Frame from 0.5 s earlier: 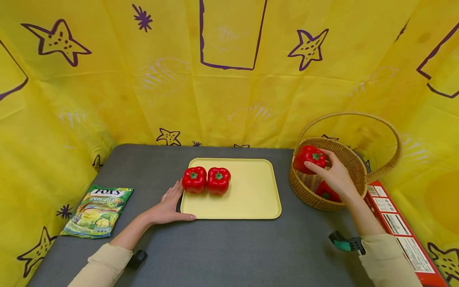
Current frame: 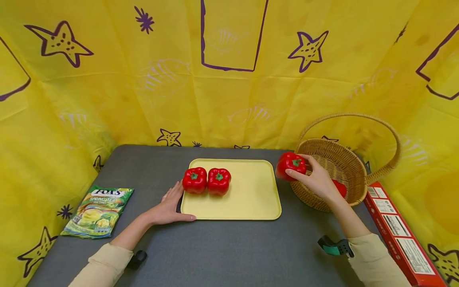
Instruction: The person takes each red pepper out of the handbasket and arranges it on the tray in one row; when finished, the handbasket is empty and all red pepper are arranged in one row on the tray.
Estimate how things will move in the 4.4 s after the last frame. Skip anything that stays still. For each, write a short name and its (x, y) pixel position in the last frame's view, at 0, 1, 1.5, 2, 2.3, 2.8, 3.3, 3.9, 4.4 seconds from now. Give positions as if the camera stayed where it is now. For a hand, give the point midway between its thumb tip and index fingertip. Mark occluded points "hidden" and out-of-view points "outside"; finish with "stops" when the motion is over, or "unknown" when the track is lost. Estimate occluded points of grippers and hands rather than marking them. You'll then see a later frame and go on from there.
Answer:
red bell pepper: (291, 166) (259, 181) (250, 183) (246, 184) (244, 184) stops
right hand: (293, 163) (258, 178) (248, 181) (242, 182) (240, 183) (238, 183) (238, 184) (239, 186) (243, 181)

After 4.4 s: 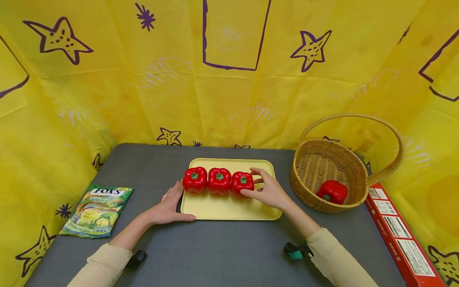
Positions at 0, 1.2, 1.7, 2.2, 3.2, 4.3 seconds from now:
red bell pepper: (332, 192) hidden (329, 188) (326, 188) (322, 186) (323, 180)
right hand: (244, 181) (306, 179) (323, 186) (322, 183) (320, 186) (319, 180)

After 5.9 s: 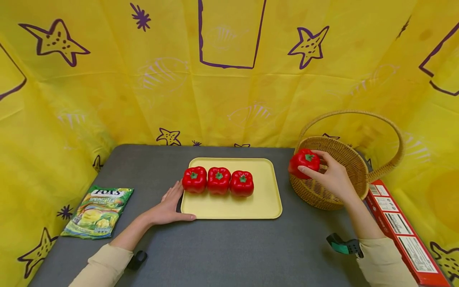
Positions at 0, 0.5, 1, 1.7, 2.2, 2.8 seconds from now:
red bell pepper: (305, 163) (292, 169) (281, 179) (271, 184) (267, 184) (266, 185)
right hand: (307, 160) (291, 167) (280, 176) (269, 183) (263, 183) (263, 183)

